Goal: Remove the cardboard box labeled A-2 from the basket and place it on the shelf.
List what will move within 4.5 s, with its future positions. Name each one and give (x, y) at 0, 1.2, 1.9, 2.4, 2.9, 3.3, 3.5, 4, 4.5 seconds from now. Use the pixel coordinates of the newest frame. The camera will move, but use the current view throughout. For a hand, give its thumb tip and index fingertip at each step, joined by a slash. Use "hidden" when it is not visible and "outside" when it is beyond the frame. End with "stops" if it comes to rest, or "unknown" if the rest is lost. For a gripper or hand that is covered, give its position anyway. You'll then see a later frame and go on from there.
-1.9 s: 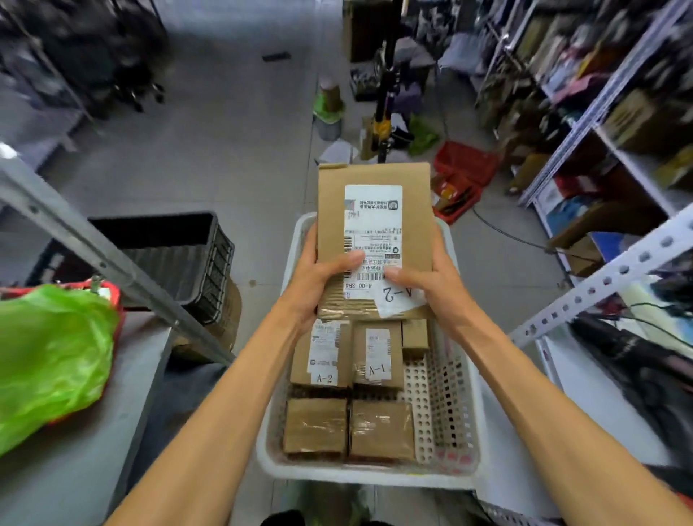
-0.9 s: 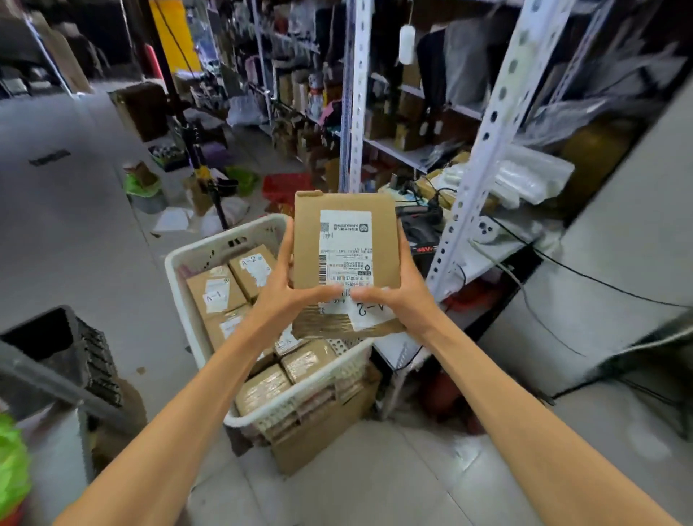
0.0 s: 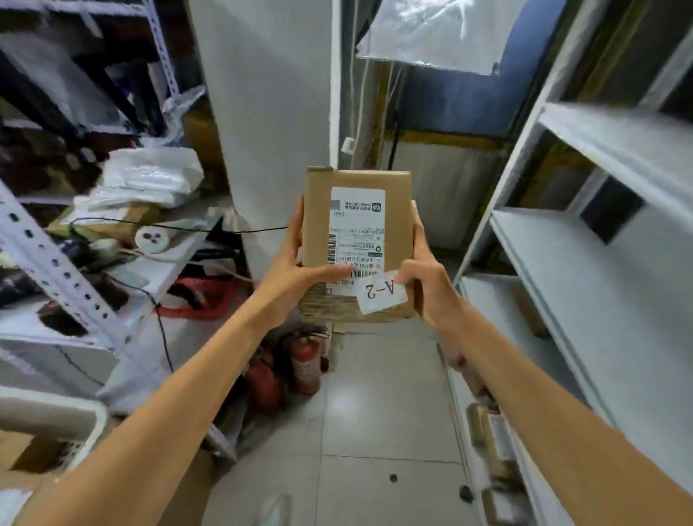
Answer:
A-2 cardboard box with tilted tag: (358, 244) outside outside outside outside outside outside outside hidden
left hand: (352, 273)/(308, 197) (663, 458)/outside outside outside outside outside outside (456, 311)/(469, 294) (254, 293)/(254, 274)
right hand: (386, 280)/(405, 204) outside outside outside outside outside outside (490, 328)/(516, 299) (283, 296)/(292, 262)

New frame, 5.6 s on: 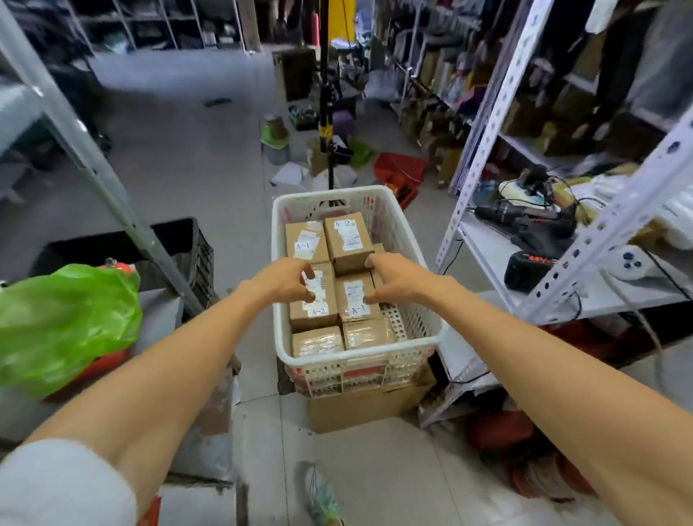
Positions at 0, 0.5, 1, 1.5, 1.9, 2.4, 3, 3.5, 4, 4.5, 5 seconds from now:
A-2 cardboard box with bottom tag: (314, 298) (314, 298) (314, 298) (315, 296) (341, 297) (345, 282) (371, 257) (431, 334) (658, 505) outside hidden
left hand: (316, 298)/(313, 277) (312, 289)/(310, 275) (318, 277)/(311, 267) (327, 289)/(291, 269) (338, 292)/(310, 274) (342, 284)/(313, 259) (352, 273)/(333, 220) (417, 367)/(394, 280) outside/(621, 407) outside unknown
right hand: (363, 300)/(370, 270) (352, 279)/(356, 256) (342, 266)/(341, 255) (320, 291)/(333, 272) (337, 292)/(360, 273) (342, 282)/(361, 260) (358, 277)/(409, 235) (409, 367)/(486, 315) outside unknown

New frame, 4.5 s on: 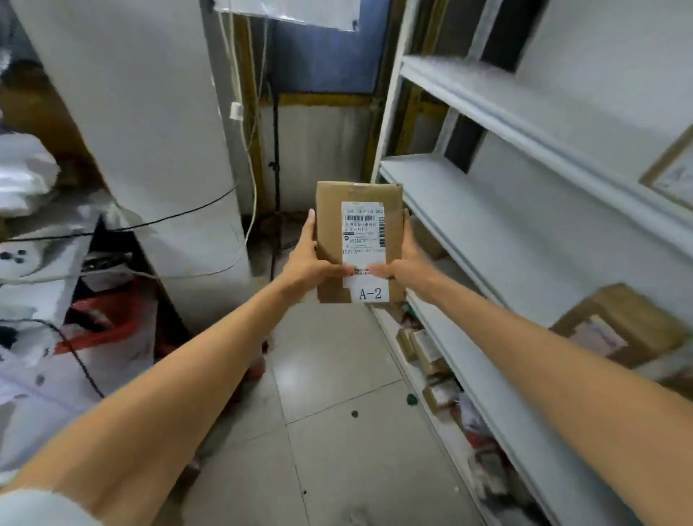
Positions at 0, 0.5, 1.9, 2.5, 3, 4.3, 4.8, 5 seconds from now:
A-2 cardboard box with bottom tag: (361, 242) (484, 275) (546, 263) (553, 274) (555, 265) hidden hidden hidden
left hand: (355, 272)/(312, 213) (453, 296)/(456, 239) (525, 253)/(537, 231) (529, 261)/(541, 242) (523, 265)/(532, 242) (205, 297)/(200, 280) (21, 429)/(1, 412) outside
right hand: (367, 272)/(403, 210) (474, 304)/(545, 270) (532, 264)/(580, 277) (532, 283)/(590, 291) (530, 276)/(561, 277) (231, 278)/(230, 256) (51, 385)/(15, 377) outside

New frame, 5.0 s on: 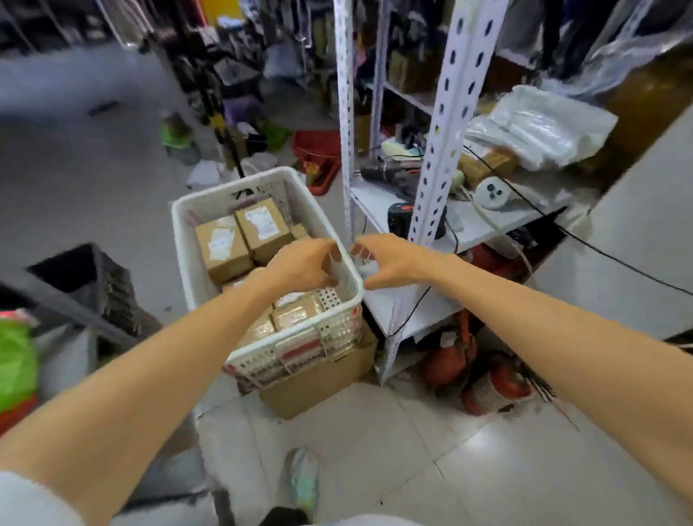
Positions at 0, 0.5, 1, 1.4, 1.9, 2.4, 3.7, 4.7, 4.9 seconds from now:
A-2 cardboard box with top tag: (264, 229) (264, 229) (264, 229) (264, 229) (263, 223) (277, 229) (237, 206) (394, 360) (543, 453)
left hand: (339, 281)/(338, 259) (231, 257)/(225, 243) (223, 253)/(217, 243) (239, 234)/(231, 226) (241, 228)/(237, 224) (271, 237)/(252, 233) (226, 224)/(186, 189) (371, 397)/(360, 307) (515, 503)/(516, 367)
right hand: (363, 281)/(353, 252) (263, 252)/(256, 221) (260, 241)/(258, 220) (260, 225)/(262, 212) (265, 221)/(271, 212) (272, 229)/(285, 211) (228, 225)/(255, 175) (383, 407)/(454, 348) (509, 513)/(640, 467)

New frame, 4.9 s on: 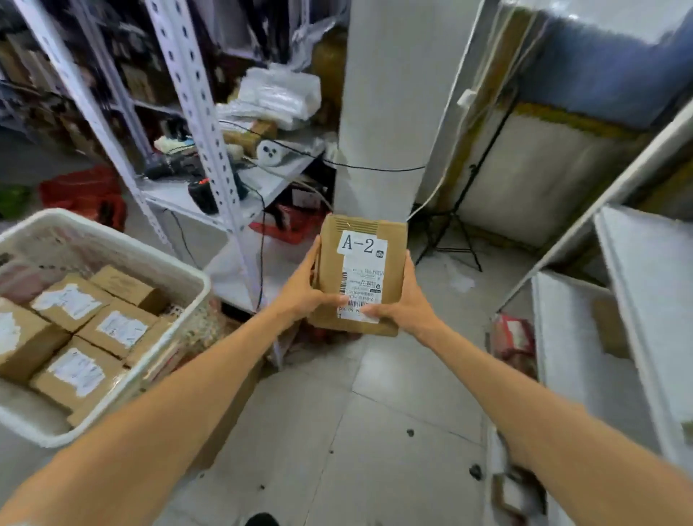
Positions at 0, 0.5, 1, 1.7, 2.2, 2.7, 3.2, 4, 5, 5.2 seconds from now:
A-2 cardboard box with top tag: (360, 274) (609, 288) (646, 328) outside outside outside outside outside hidden hidden
left hand: (355, 303)/(323, 238) (578, 310)/(569, 229) (604, 327)/(629, 288) (664, 305)/(689, 279) outside outside outside (592, 271)/(599, 260) (168, 309)/(155, 288) (118, 316)/(101, 295)
right hand: (357, 314)/(401, 251) (578, 322)/(662, 290) (606, 360)/outside (687, 342)/outside outside outside outside (612, 278)/(626, 275) (197, 285)/(186, 262) (152, 295)/(143, 276)

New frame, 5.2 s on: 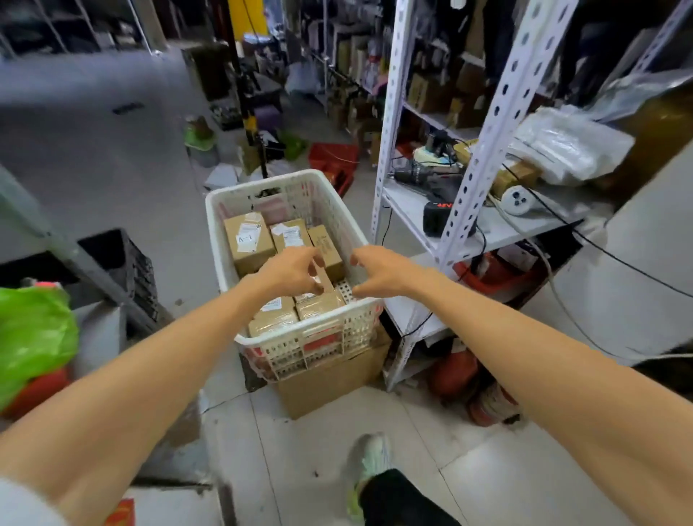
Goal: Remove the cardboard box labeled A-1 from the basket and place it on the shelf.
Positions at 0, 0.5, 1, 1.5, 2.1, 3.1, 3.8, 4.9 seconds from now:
A-1 cardboard box marked 80: (249, 241) (249, 241) (249, 241) (249, 241) (250, 238) (282, 243) (280, 186) (396, 264)
left hand: (323, 289)/(322, 264) (281, 234)/(272, 219) (262, 237)/(253, 227) (243, 223)/(238, 215) (258, 239)/(228, 229) (272, 252)/(250, 236) (269, 206)/(243, 169) (378, 295)/(362, 220)
right hand: (356, 289)/(356, 268) (309, 227)/(303, 210) (293, 219)/(288, 204) (265, 208)/(265, 200) (257, 235)/(271, 223) (280, 248)/(291, 225) (279, 201)/(297, 163) (385, 309)/(443, 249)

